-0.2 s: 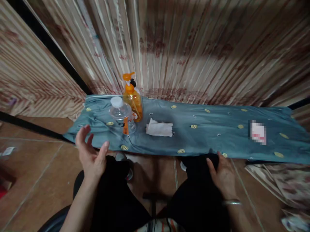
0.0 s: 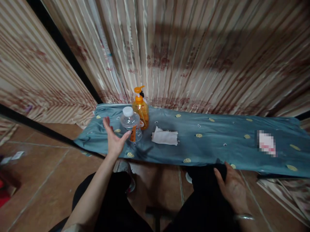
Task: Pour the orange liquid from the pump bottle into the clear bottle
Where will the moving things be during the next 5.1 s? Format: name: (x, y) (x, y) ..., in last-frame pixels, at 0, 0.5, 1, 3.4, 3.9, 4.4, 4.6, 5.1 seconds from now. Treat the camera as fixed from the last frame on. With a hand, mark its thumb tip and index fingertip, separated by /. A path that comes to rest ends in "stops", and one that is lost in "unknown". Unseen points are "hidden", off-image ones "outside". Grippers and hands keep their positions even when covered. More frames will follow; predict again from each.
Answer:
white bottle cap: (128, 111) (128, 112) hidden hidden (121, 111) (124, 111) (125, 110) (200, 148)
left hand: (132, 131)/(104, 115) (143, 131)/(116, 114) (142, 130)/(122, 116) stops
right hand: (215, 170)/(223, 161) (167, 146)/(165, 134) (119, 114)/(132, 109) unknown

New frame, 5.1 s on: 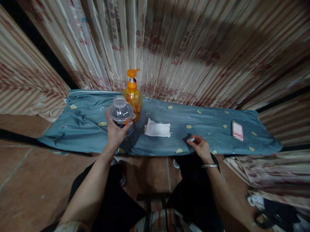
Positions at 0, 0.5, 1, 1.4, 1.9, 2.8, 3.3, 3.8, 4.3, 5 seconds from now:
orange translucent bottle: (133, 102) (133, 102) (133, 102) (133, 102) (134, 103) (159, 126) (157, 128) stops
orange pump head with tube: (132, 78) (132, 78) (132, 78) (132, 78) (134, 78) (168, 103) (166, 106) (163, 108) stops
left hand: (132, 122)/(110, 107) (132, 123)/(110, 107) (131, 123)/(111, 108) (132, 124)/(109, 108) (123, 127)/(96, 110) (161, 144)/(145, 117) (161, 141)/(153, 125) (159, 142)/(151, 127) stops
right hand: (186, 139)/(190, 138) (191, 140)/(194, 138) (153, 120)/(150, 116) (131, 95)/(136, 86) (129, 89)/(134, 89) (159, 113)/(161, 114) (157, 118)/(160, 113) (153, 124)/(159, 113) (154, 121)/(160, 110) (157, 122)/(158, 114)

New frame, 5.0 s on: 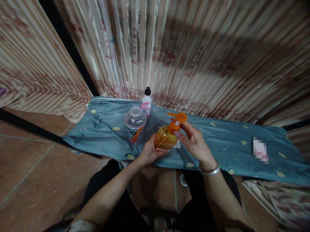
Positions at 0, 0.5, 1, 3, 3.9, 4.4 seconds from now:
orange pump head with tube: (178, 121) (179, 120) (180, 121) outside (170, 121) (171, 122)
right hand: (170, 133)/(171, 124) (168, 133)/(172, 122) (169, 132)/(172, 122) outside (172, 119)/(170, 120) (174, 119)/(170, 117)

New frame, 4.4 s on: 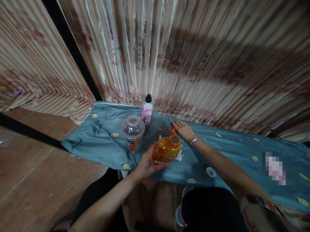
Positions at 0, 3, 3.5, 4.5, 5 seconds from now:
large clear plastic bottle: (134, 133) (140, 133) (139, 134) (142, 145) (138, 141)
orange translucent bottle: (167, 150) (174, 138) (177, 141) (178, 146) (178, 146)
left hand: (168, 166)/(162, 145) (138, 141)/(136, 135) (145, 154)/(135, 140) (145, 167)/(138, 151) (129, 160)/(131, 140)
right hand: (176, 127)/(172, 124) (166, 149)/(172, 140) (168, 152)/(173, 143) (140, 179)/(154, 147) (119, 156)/(139, 134)

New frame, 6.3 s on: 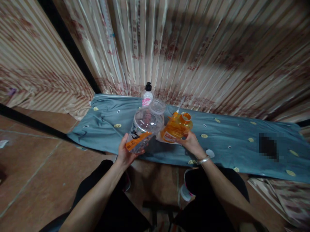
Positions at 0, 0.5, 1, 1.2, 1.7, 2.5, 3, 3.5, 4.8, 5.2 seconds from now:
large clear plastic bottle: (145, 128) (145, 127) (148, 130) (148, 130) (145, 129) (144, 127) (141, 126) stops
orange translucent bottle: (178, 128) (193, 120) (185, 123) (183, 123) (178, 124) (176, 126) (175, 126) (177, 125) (179, 126) (179, 127)
left hand: (129, 132)/(140, 134) (129, 132)/(138, 133) (129, 134)/(136, 135) (130, 135)/(135, 135) (127, 133)/(132, 132) (124, 131)/(127, 130) (122, 128)/(122, 125) (122, 127)/(121, 123) (123, 134)/(119, 121) (123, 134)/(117, 121)
right hand: (171, 138)/(175, 130) (184, 130)/(189, 125) (179, 134)/(184, 125) (177, 133)/(183, 124) (173, 134)/(180, 124) (171, 136)/(178, 125) (170, 136)/(179, 126) (172, 136)/(180, 124) (173, 134)/(182, 122) (173, 135)/(183, 122)

